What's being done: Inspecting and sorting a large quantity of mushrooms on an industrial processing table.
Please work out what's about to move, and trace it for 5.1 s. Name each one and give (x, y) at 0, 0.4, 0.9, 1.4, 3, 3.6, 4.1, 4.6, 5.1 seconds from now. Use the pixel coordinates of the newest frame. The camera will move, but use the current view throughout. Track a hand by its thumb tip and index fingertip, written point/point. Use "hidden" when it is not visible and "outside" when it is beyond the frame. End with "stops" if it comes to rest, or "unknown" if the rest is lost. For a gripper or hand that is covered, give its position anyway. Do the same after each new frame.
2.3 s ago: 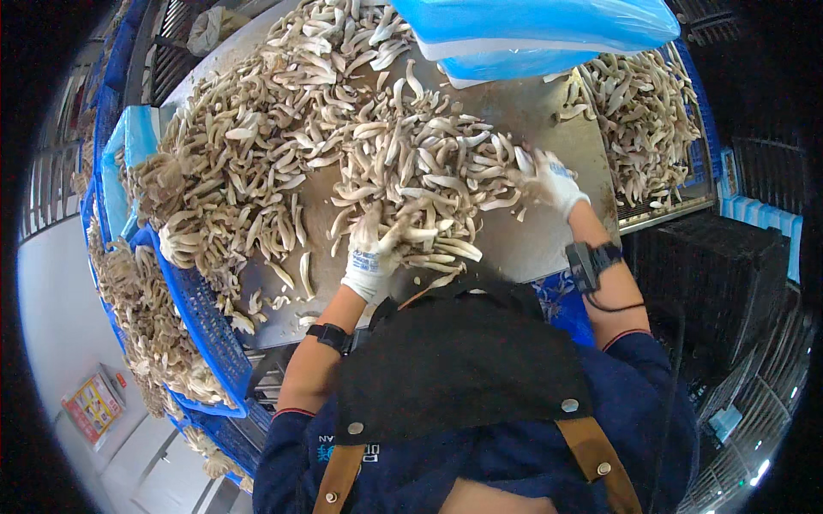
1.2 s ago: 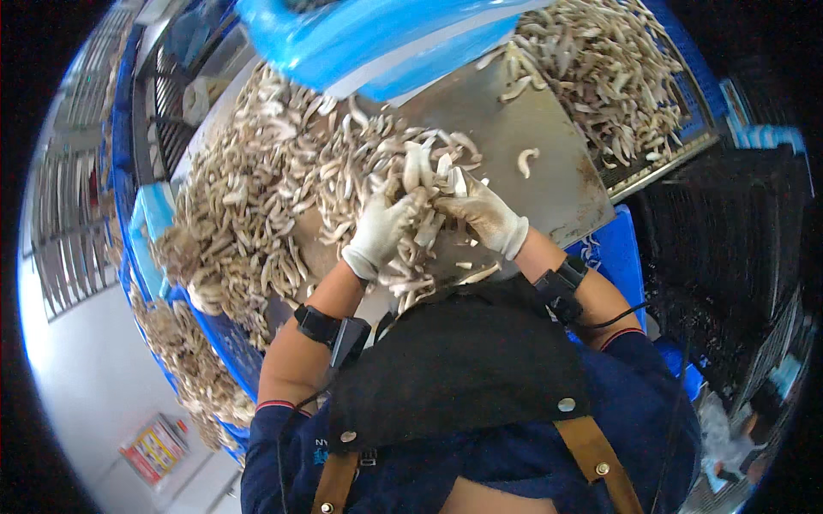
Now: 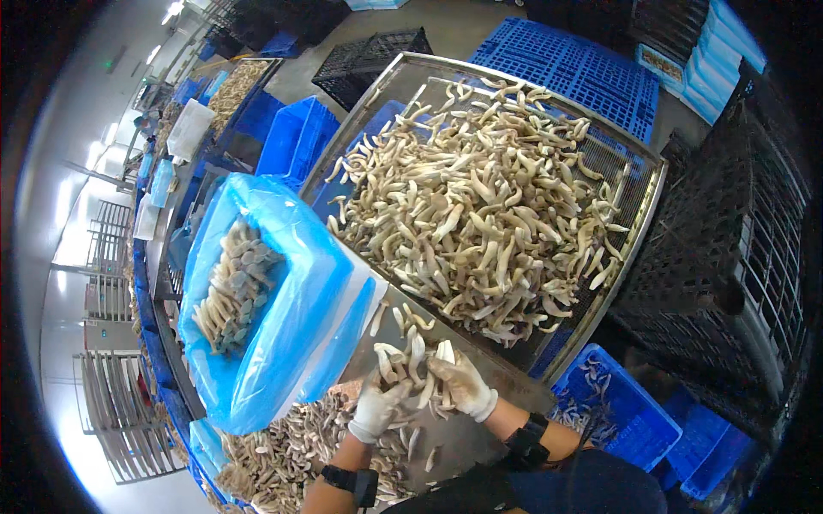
handful of pale mushrooms: (417, 366) (463, 275) (463, 240) hidden hidden hidden hidden hidden hidden
left hand: (410, 379)/(404, 360) (448, 288)/(439, 270) (418, 350)/(395, 313) (310, 451)/(313, 433) (377, 474)/(364, 459) (346, 442)/(333, 431) (341, 470)/(329, 461) (339, 488)/(327, 480) (345, 489)/(333, 481)
right hand: (427, 363)/(418, 355) (475, 275)/(480, 259) (494, 242)/(520, 209) (374, 302)/(350, 252) (457, 390)/(465, 367) (438, 399)/(437, 390) (422, 409)/(422, 398) (426, 420)/(425, 408) (438, 417)/(435, 404)

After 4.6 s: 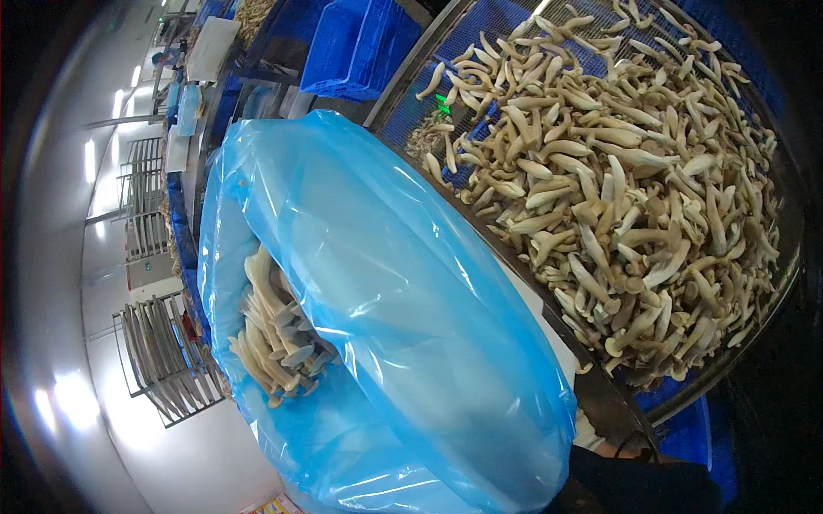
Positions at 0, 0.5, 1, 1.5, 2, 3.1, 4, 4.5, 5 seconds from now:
left hand: (409, 468)/(396, 455) (415, 467)/(402, 454) (450, 439)/(426, 416) (441, 444)/(419, 421) (418, 447)/(384, 439) (400, 493)/(386, 492) (383, 509)/(391, 492) (307, 373)/(293, 362) (313, 374)/(292, 361)
right hand: (534, 443)/(534, 426) (544, 436)/(544, 419) (573, 394)/(590, 380) (574, 356)/(574, 327) (617, 234)/(604, 204) (500, 377)/(498, 355) (419, 380)/(429, 345) (425, 393)/(432, 354) (422, 397)/(433, 361)

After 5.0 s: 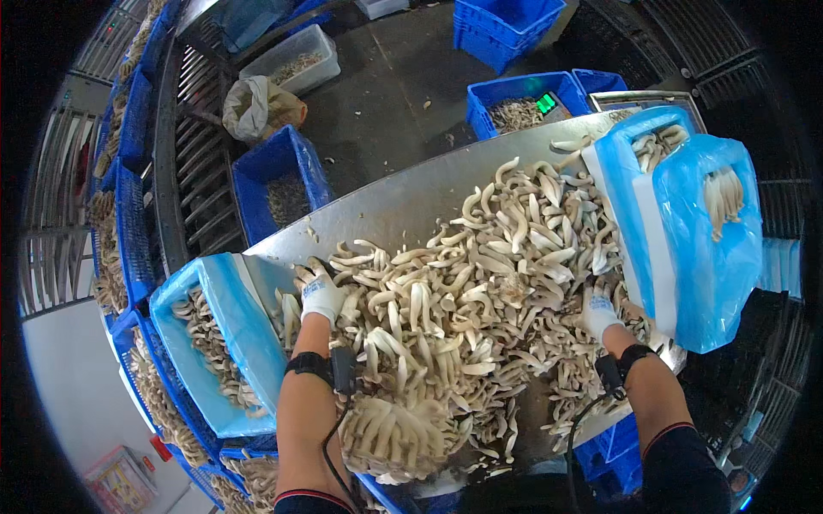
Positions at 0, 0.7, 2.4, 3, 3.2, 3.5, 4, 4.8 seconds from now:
handful of pale mushrooms: hidden hidden hidden hidden hidden (520, 404) (548, 401) (523, 362)
left hand: (354, 285)/(307, 256) (362, 295)/(345, 256) (522, 426)/(514, 418) (484, 426)/(487, 425) (488, 420)/(492, 417) (497, 403)/(491, 398) (537, 398)/(533, 392) (520, 377)/(508, 363)
right hand: (572, 319)/(590, 284) (564, 307)/(582, 270) (554, 400)/(567, 366) (547, 394)/(556, 373) (520, 419)/(529, 393) (524, 419)/(527, 404) (561, 392)/(558, 374) (546, 362)/(558, 337)

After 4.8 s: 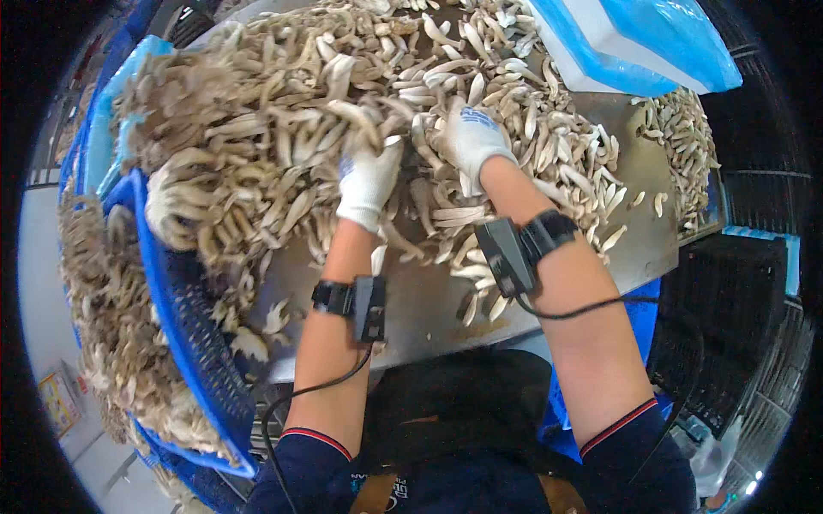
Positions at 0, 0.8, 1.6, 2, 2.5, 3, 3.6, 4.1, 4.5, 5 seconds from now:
handful of pale mushrooms: hidden hidden hidden hidden (430, 160) (440, 159) (450, 167) (452, 186) (443, 158) (444, 206)
left hand: (397, 141)/(383, 127) (391, 307)/(340, 270) (433, 223)/(394, 158) (373, 176)/(345, 145) (356, 177)/(338, 164) (431, 164)/(406, 151) (428, 178)/(421, 156) (426, 175)/(402, 134) (423, 158)/(415, 137) (415, 215)/(418, 205)
right hand: (440, 132)/(463, 117) (512, 197)/(510, 172) (452, 179)/(450, 145) (368, 97)/(355, 95) (488, 113)/(491, 89) (464, 166)/(462, 133) (476, 167)/(461, 132) (479, 188)/(471, 162) (471, 155)/(459, 147) (467, 166)/(456, 155)

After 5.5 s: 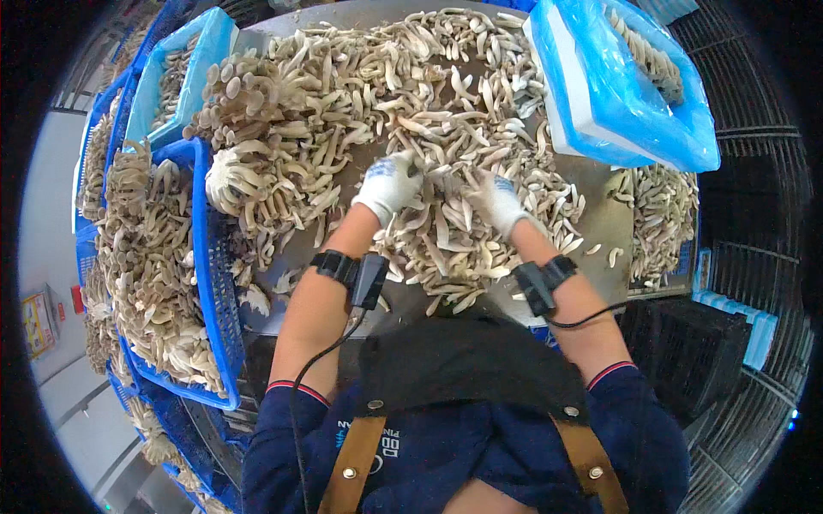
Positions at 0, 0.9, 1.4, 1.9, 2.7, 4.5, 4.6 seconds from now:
handful of pale mushrooms: (445, 199) (457, 193) (697, 241) hidden hidden hidden hidden
left hand: (427, 175)/(422, 152) (456, 200)/(448, 167) (696, 262)/(699, 218) (364, 264)/(337, 211) (424, 179)/(405, 143) (477, 181)/(470, 158) (480, 207)/(477, 181)
right hand: (472, 193)/(477, 175) (447, 236)/(447, 183) (678, 247)/(682, 229) (598, 269)/(602, 242) (495, 187)/(519, 133) (477, 177)/(483, 155) (482, 198)/(487, 177)

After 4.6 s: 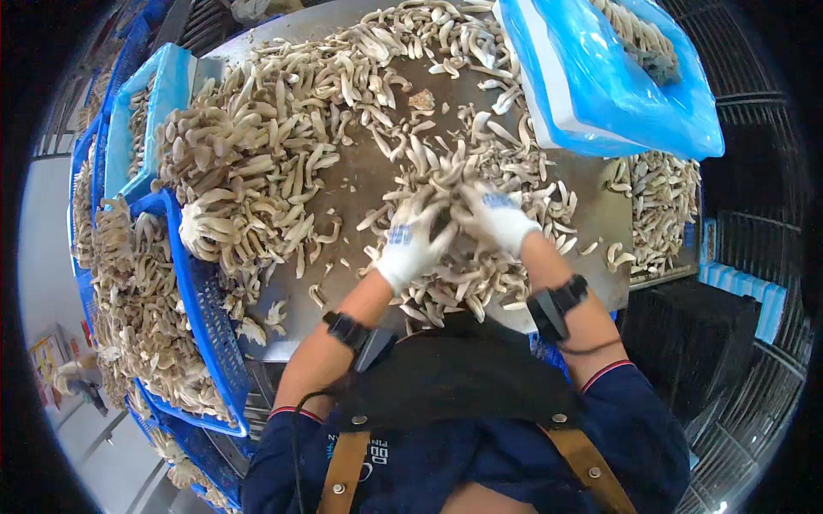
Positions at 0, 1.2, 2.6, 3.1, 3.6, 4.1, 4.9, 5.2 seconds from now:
handful of pale mushrooms: (446, 203) (601, 232) hidden hidden hidden hidden hidden hidden
handful of pale mushrooms: hidden hidden (472, 264) (477, 204) (543, 224) (665, 212) hidden hidden
handful of pale mushrooms: hidden hidden hidden hidden hidden (553, 221) (534, 175) (526, 191)
left hand: (448, 224)/(442, 196) (588, 261)/(610, 262) (466, 284)/(467, 247) (469, 229)/(479, 171) (561, 269)/(575, 219) (570, 192)/(557, 146) (504, 132)/(496, 101) (514, 183)/(515, 164)
right hand: (451, 212)/(455, 186) (586, 270)/(587, 231) (478, 315)/(491, 268) (505, 230)/(507, 183) (554, 236)/(583, 210) (660, 225)/(673, 225) (566, 177)/(583, 171) (514, 198)/(519, 173)

